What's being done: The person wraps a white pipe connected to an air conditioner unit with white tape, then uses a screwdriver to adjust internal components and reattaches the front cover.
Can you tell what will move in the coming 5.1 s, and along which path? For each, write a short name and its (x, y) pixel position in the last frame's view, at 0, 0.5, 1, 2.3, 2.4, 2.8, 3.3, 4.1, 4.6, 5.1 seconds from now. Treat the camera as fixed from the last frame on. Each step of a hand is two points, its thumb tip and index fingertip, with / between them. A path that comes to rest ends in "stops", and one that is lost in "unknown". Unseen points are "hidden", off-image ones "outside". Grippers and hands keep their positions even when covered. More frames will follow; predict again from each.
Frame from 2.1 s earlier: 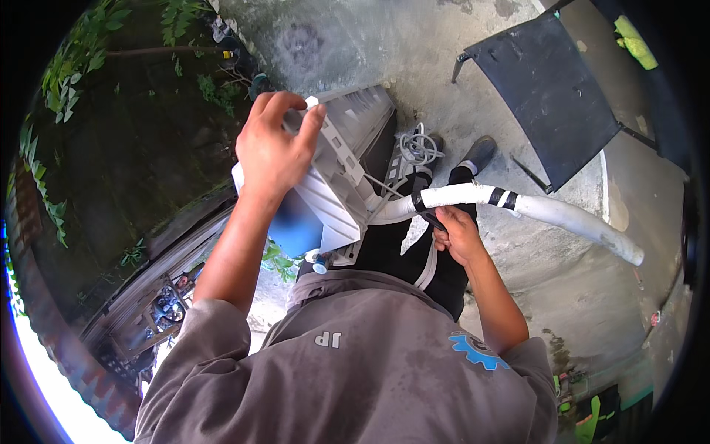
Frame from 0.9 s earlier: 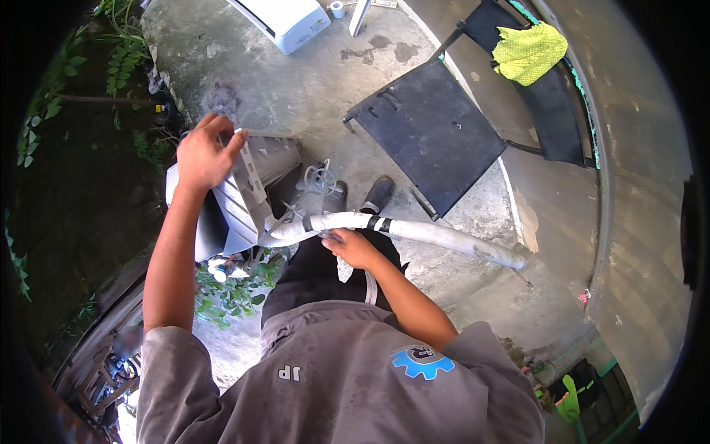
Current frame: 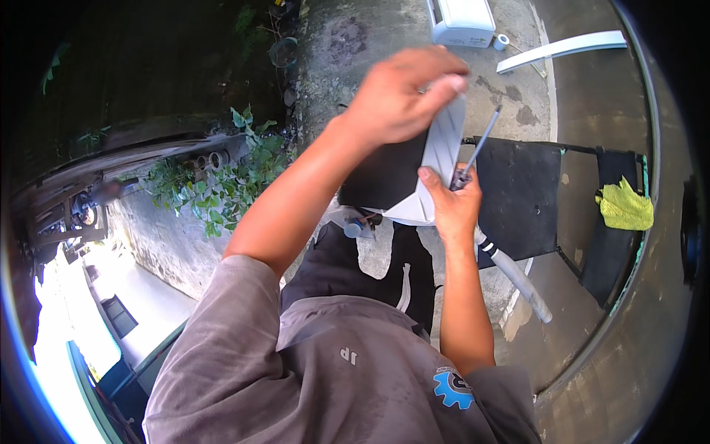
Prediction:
air conditioner indoor unit with gold fins: (405, 166) (401, 165) (381, 181) (415, 210) (436, 207) (491, 205) (505, 200) (512, 188) stops
screwdriver: (473, 158) (481, 194) hidden hidden hidden hidden hidden (472, 348) (345, 353) (365, 324)
white insulated pipe bundle: (510, 272) hidden hidden hidden hidden hidden hidden (450, 270) stops
left hand: (456, 80)/(460, 70) (319, 171)/(330, 178) (349, 159)/(366, 162) (331, 134)/(345, 139) (350, 127)/(361, 128) (455, 118)/(452, 118) (490, 113)/(482, 114) (443, 141)/(438, 141) (240, 191)/(236, 195) (300, 179)/(300, 177)
right hand: (422, 169)/(441, 169) (444, 198)/(466, 196) (456, 285)/(458, 282) (483, 350)/(480, 338) (492, 345)/(488, 334) (514, 324)/(509, 314) (516, 315)/(511, 307) (483, 344)/(480, 342) (356, 349)/(358, 343) (351, 328)/(349, 328)

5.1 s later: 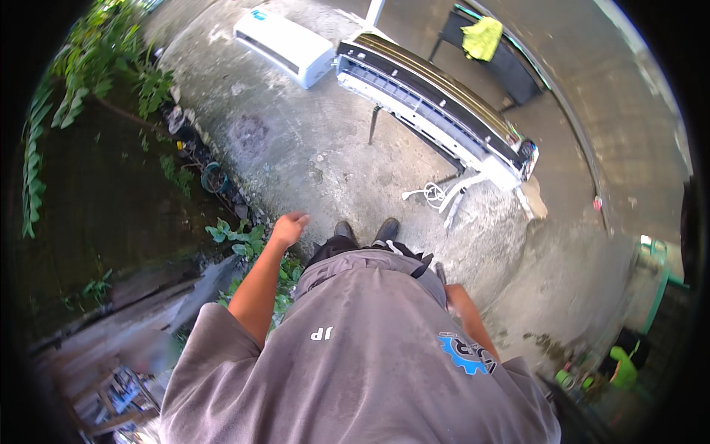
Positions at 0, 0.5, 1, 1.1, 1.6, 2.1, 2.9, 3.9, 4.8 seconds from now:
roll of white tape: (342, 46) (342, 46) (342, 46) (342, 46) (342, 46) (342, 46) (342, 49) (254, 20) (326, 202)
left hand: (307, 217)/(306, 220) (281, 216)/(278, 216) (228, 126)/(228, 130) (222, 111)/(222, 115) (217, 91)/(216, 96) (241, 74)/(240, 77) (255, 66)/(254, 68) (264, 21)/(265, 26) (354, 143)/(348, 150)
right hand: (436, 289)/(434, 293) (420, 256)/(416, 250) (374, 157)/(366, 161) (364, 144)/(353, 156) (322, 111)/(326, 122) (311, 53)/(315, 58) (344, 59)/(351, 54) (259, 35)/(273, 42) (328, 218)/(349, 205)

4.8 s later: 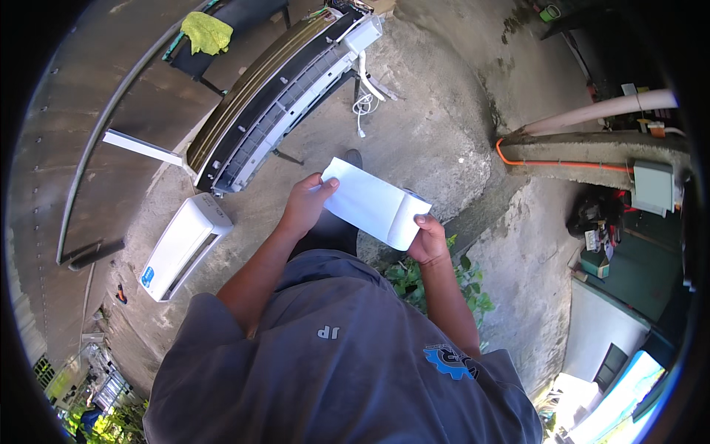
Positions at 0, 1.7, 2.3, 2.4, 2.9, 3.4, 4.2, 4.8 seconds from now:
roll of white tape: (406, 220) (399, 58) (403, 52) (397, 55) (359, 49) (392, 24) (407, 32) (367, 53)
white insulated pipe bundle: (372, 80) (372, 80) (372, 80) (362, 73) (356, 67) (359, 67) (342, 53) (354, 70)
left hand: (335, 182)/(338, 188) (356, 86)/(355, 86) (331, 77)/(327, 67) (344, 66)/(336, 60) (338, 56)/(333, 51) (353, 43)/(350, 48) (358, 46)/(352, 51) (337, 62)/(335, 58)
right hand: (419, 219)/(399, 195) (399, 58)/(389, 54) (405, 48)/(390, 49) (398, 50)/(383, 50) (363, 45)/(342, 46) (397, 27)/(379, 8) (413, 33)/(390, 19) (370, 46)/(349, 48)

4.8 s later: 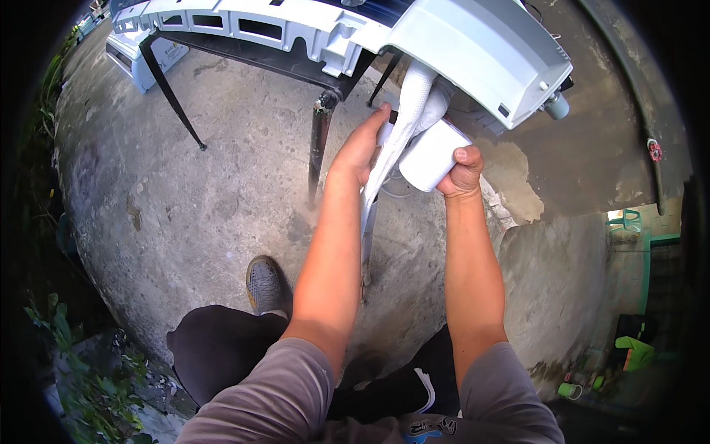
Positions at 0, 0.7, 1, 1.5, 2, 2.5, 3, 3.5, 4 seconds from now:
roll of white tape: (434, 155) (425, 174) (394, 157) (382, 117) (417, 137) (441, 152) (426, 159) (381, 116) (428, 158)
white insulated pipe bundle: (385, 164) (386, 182) (409, 106) (388, 179) (394, 160) (393, 155) (394, 146) (389, 163) (388, 159)
left hand: (383, 106)/(396, 113) (397, 155)/(394, 140) (407, 187)/(391, 136) (363, 121)/(367, 101) (398, 101)/(408, 108) (424, 134)/(415, 122) (412, 157)/(389, 117) (365, 120)/(363, 108) (395, 178)/(397, 156)
right hand: (457, 152)/(429, 116) (415, 176)/(433, 143) (388, 172)/(415, 144) (372, 109)/(412, 94) (428, 129)/(421, 108) (432, 149)/(437, 124) (402, 157)/(430, 132) (426, 126)/(416, 112) (413, 169)/(427, 136)

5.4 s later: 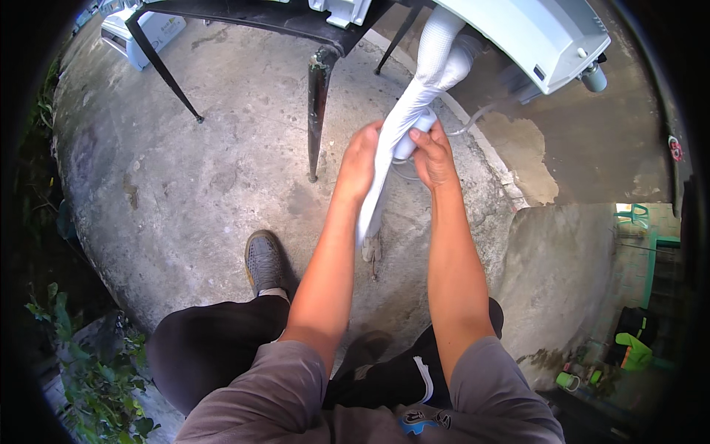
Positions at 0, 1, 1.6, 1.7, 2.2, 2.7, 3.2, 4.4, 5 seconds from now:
roll of white tape: (415, 133) (384, 165) (403, 155) (403, 158) (410, 186) (390, 191) (373, 224) (393, 201) (423, 219)
white insulated pipe bundle: (390, 139) (400, 121) (385, 147) (385, 147) (385, 150) (400, 135) (444, 149) (416, 246) (427, 305)
left hand: (383, 132)/(384, 123) (399, 182)/(369, 149) (369, 146)/(368, 149) (373, 155)/(369, 153) (395, 193)/(390, 180) (413, 214)/(388, 177) (413, 265)/(373, 199) (387, 251)/(356, 219) (389, 312)/(347, 273)
right hand: (410, 131)/(414, 108) (366, 183)/(399, 145) (392, 157)/(389, 138) (390, 170)/(396, 142) (388, 203)/(402, 170) (378, 208)/(401, 165) (365, 205)/(374, 171) (394, 193)/(361, 173) (421, 228)/(404, 179)

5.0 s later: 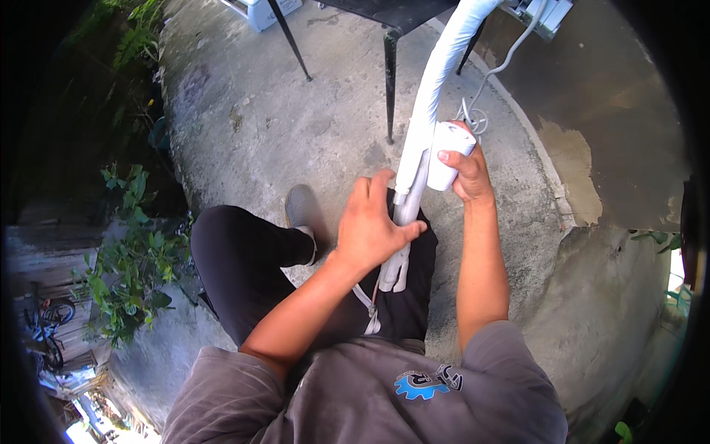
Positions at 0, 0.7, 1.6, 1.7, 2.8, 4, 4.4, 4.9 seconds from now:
roll of white tape: (449, 153) (444, 155) (447, 160) (446, 162) (397, 173) (372, 212) (382, 204) (422, 223)
white insulated pipe bundle: (416, 150) (410, 150) (411, 137) (410, 138) (409, 151) (409, 151) (408, 165) (403, 175)
left hand: (411, 221)/(389, 178) (387, 236)/(381, 204) (421, 172)/(410, 155) (420, 171)/(409, 156) (377, 166)/(375, 163) (382, 225)/(376, 199) (369, 209)/(375, 206) (395, 263)/(390, 249)
right hand: (444, 153)/(442, 127) (444, 145)/(438, 126) (438, 154)/(446, 131) (435, 159)/(446, 134) (433, 159)/(394, 151) (427, 197)/(409, 184) (417, 197)/(372, 182) (419, 230)/(411, 197)

